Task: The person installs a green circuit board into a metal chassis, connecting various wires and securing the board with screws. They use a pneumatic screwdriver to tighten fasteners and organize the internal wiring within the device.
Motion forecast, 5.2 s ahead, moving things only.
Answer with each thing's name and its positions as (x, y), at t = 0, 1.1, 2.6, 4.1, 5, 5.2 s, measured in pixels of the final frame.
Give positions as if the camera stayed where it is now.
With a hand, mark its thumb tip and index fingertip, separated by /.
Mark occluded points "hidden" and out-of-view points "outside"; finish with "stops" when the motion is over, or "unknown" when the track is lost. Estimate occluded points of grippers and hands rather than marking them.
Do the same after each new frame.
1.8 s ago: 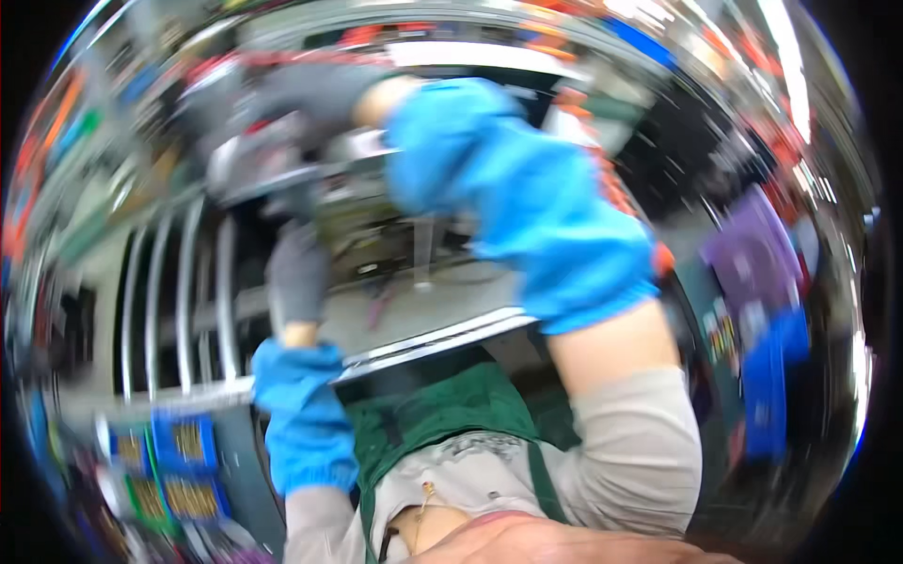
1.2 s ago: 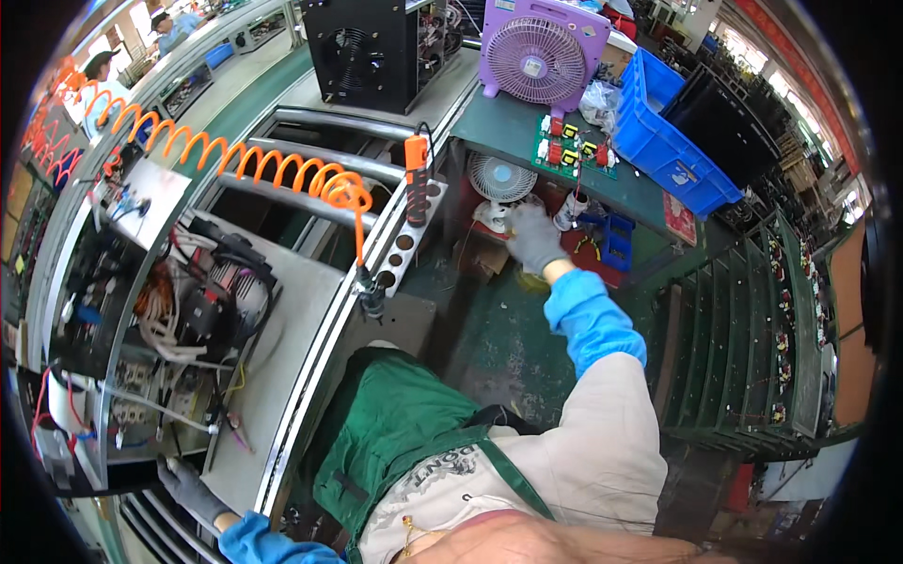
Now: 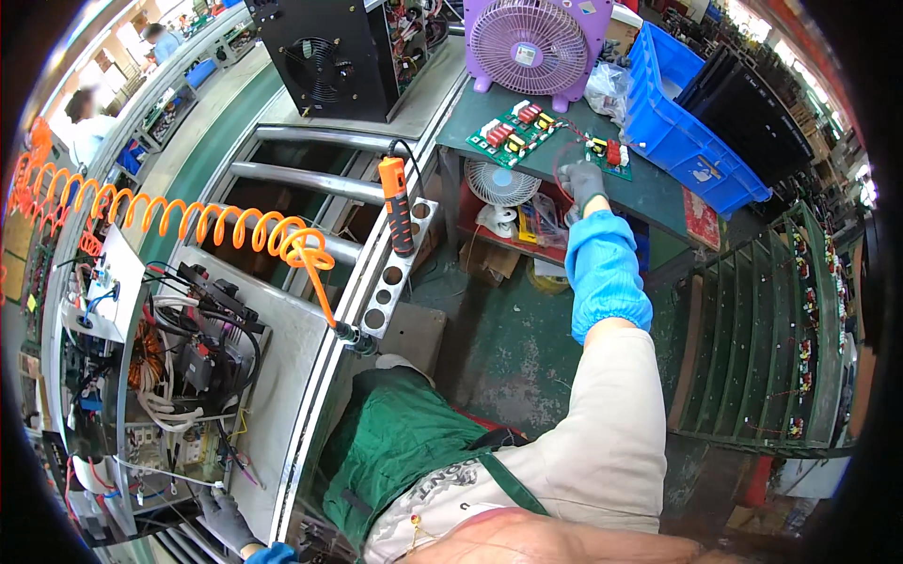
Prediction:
green circuit board with red capacitors: (608, 155) (627, 215) (257, 550) (159, 494) (155, 485) (155, 483)
left hand: (213, 490)/(208, 482) (242, 490)/(237, 479) (261, 552)/(253, 534) (182, 483)/(158, 467) (163, 467)/(154, 456) (162, 464)/(154, 452)
right hand: (566, 160)/(580, 153) (645, 125)/(638, 136) (191, 442)/(184, 419) (159, 442)/(157, 433) (142, 429)/(139, 421) (143, 435)/(142, 424)

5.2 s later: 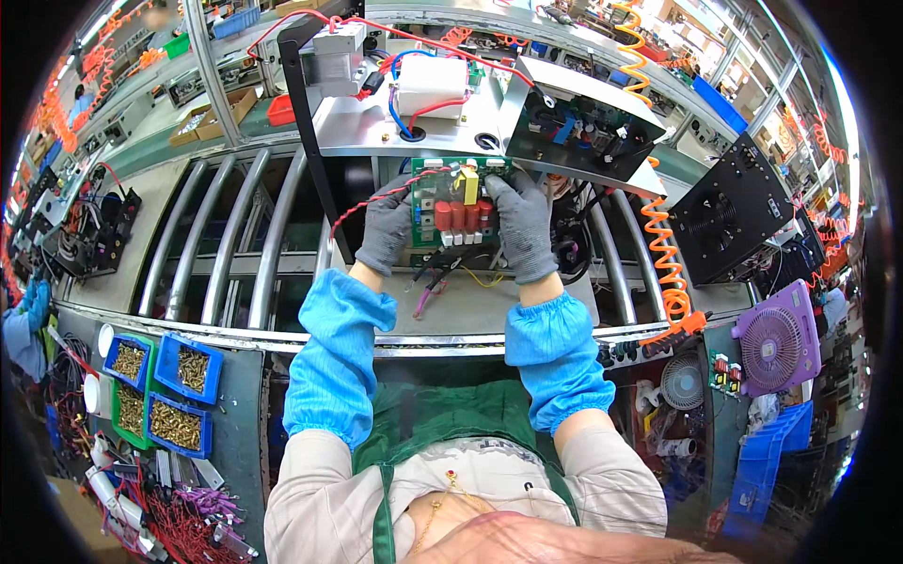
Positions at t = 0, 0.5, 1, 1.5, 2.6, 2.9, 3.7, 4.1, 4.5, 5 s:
green circuit board with red capacitors: (459, 203) (456, 207) (455, 201) (465, 199) (439, 184) (457, 186) stops
left hand: (421, 194)/(428, 181) (421, 203)/(428, 184) (447, 222)/(436, 198) (466, 217)/(446, 211) (437, 213)/(417, 210) (450, 197)/(434, 201) (467, 195)/(434, 203) (474, 201)/(442, 211) (466, 201)/(436, 209) (463, 227)/(466, 214)
right hand: (492, 180)/(487, 174) (494, 191)/(493, 185) (502, 208)/(501, 185) (500, 207)/(498, 195) (456, 199)/(453, 176) (505, 259)/(509, 235) (499, 236)/(500, 226) (495, 220)/(492, 211) (490, 236)/(498, 232) (506, 227)/(511, 210)

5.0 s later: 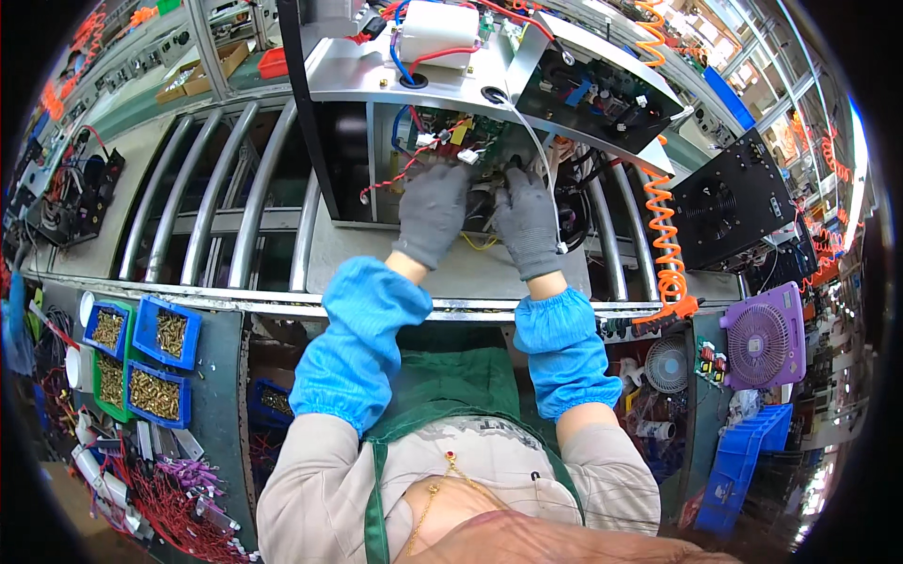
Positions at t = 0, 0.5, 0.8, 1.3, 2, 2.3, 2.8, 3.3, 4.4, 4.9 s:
left hand: (459, 186)/(464, 173) (486, 174)/(491, 169) (471, 196)/(481, 174) (459, 192)/(463, 157) (449, 184)/(459, 155) (479, 197)/(488, 184) (485, 179)/(476, 178) (513, 181)/(509, 181) (136, 486)/(141, 487) (109, 526)/(105, 510)
right hand: (504, 190)/(511, 173) (525, 196)/(527, 177) (516, 190)/(517, 166) (480, 167)/(484, 135) (529, 174)/(532, 158) (534, 176)/(531, 165) (507, 234)/(493, 207) (520, 254)/(512, 232) (502, 199)/(504, 161) (506, 201)/(507, 163)

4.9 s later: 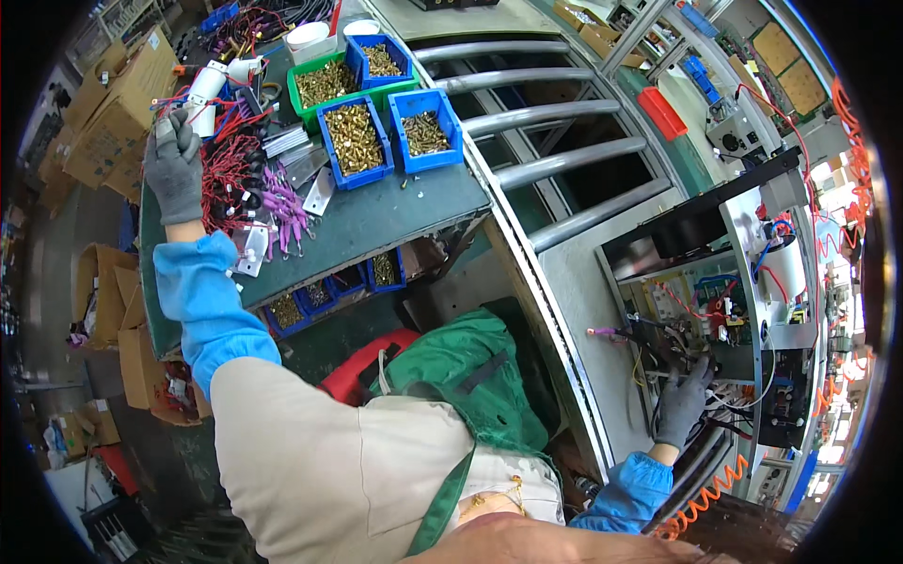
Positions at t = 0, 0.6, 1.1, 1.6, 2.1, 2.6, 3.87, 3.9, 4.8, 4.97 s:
black ring sensor with twisted red lead: (176, 116) (155, 39) (601, 221) (602, 429) (623, 426) (662, 430) (709, 368) (709, 369) hidden hidden
left hand: (166, 117)/(183, 108) (146, 43)/(154, 35) (594, 229)/(618, 234) (565, 435)/(577, 445) (630, 423)/(640, 419) (675, 376)/(695, 353) (694, 350)/(687, 344) (693, 351)/(689, 345) (448, 243)/(454, 230) (194, 184)/(190, 175)
right hand: (679, 372)/(706, 356) (682, 373)/(707, 355) (596, 343)/(624, 300) (598, 417)/(605, 401) (613, 442)/(614, 432) (668, 436)/(673, 428) (701, 380)/(712, 374) (702, 378)/(715, 371) (707, 370)/(715, 357) (709, 364)/(719, 352)

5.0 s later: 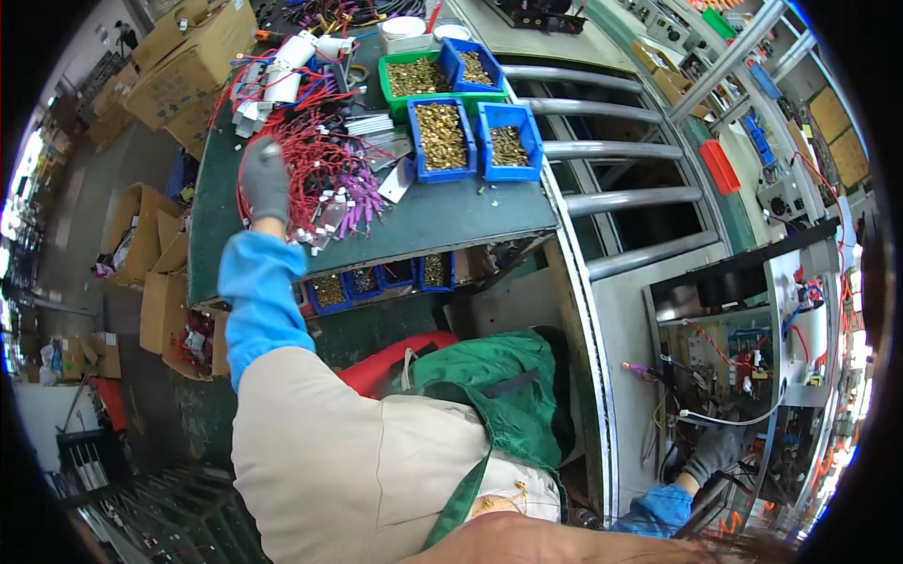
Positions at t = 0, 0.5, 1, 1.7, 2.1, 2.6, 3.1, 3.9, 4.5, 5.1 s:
long red wire with purple terminals: (243, 176) (249, 154) (217, 143) (696, 354) (604, 433) (637, 506) (635, 527) (662, 500) (749, 377) (742, 386)
left hand: (273, 147)/(269, 137) (246, 192)/(242, 194) (222, 153)/(220, 155) (674, 323)/(690, 319) (666, 483)/(678, 485) (708, 460)/(730, 464) (754, 484)/(784, 476) (773, 465)/(778, 458) (775, 469)/(776, 461) (777, 470)/(804, 438)
right hand: (725, 421)/(735, 411) (721, 426)/(737, 412) (722, 422)/(738, 408) (707, 450)/(724, 438) (681, 481)/(696, 470) (735, 505)/(744, 504) (753, 521)/(759, 520) (766, 480)/(767, 482) (768, 475)/(763, 485) (763, 470)/(755, 480)

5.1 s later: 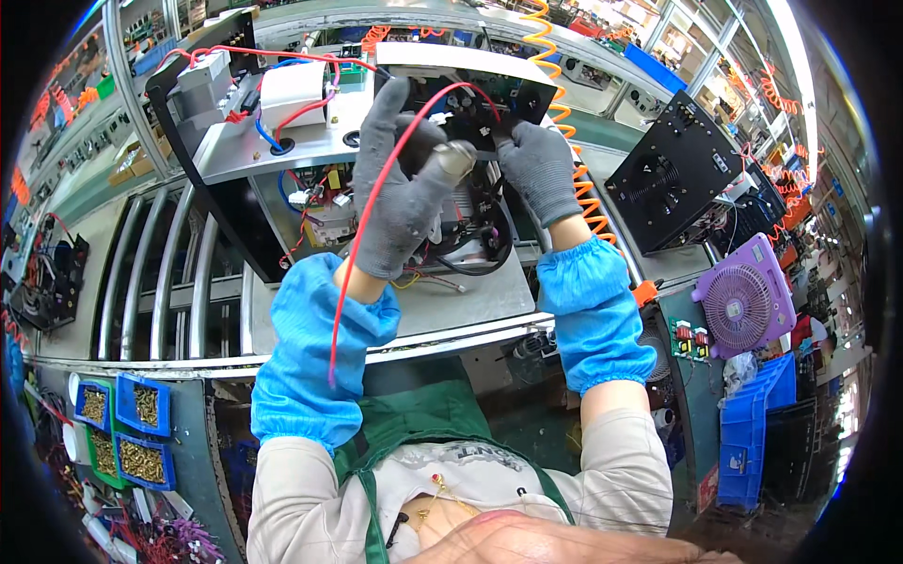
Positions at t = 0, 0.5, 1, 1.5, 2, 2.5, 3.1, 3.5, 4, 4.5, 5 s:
long red wire with purple terminals: (384, 172) (386, 148) (428, 141) (441, 159) (499, 160) (561, 144) (562, 150) (564, 154) (554, 159) (543, 148) (523, 147)
left hand: (460, 150)/(427, 95) (513, 77)/(520, 62) (504, 183)/(509, 174) (495, 164)/(498, 160) (491, 261)/(492, 251) (397, 294)/(399, 270) (390, 245)/(396, 221) (393, 248)/(395, 228) (394, 243)/(394, 221) (396, 251)/(395, 237) (394, 258)/(396, 245)
right hand: (501, 137)/(515, 146) (515, 113)/(530, 119) (517, 124)/(528, 128) (510, 143)/(521, 147) (488, 215)/(483, 219) (470, 226)/(466, 231) (462, 217)/(474, 225) (460, 211)/(462, 213) (445, 230)/(452, 218) (430, 231)/(437, 223) (470, 207)/(463, 210)

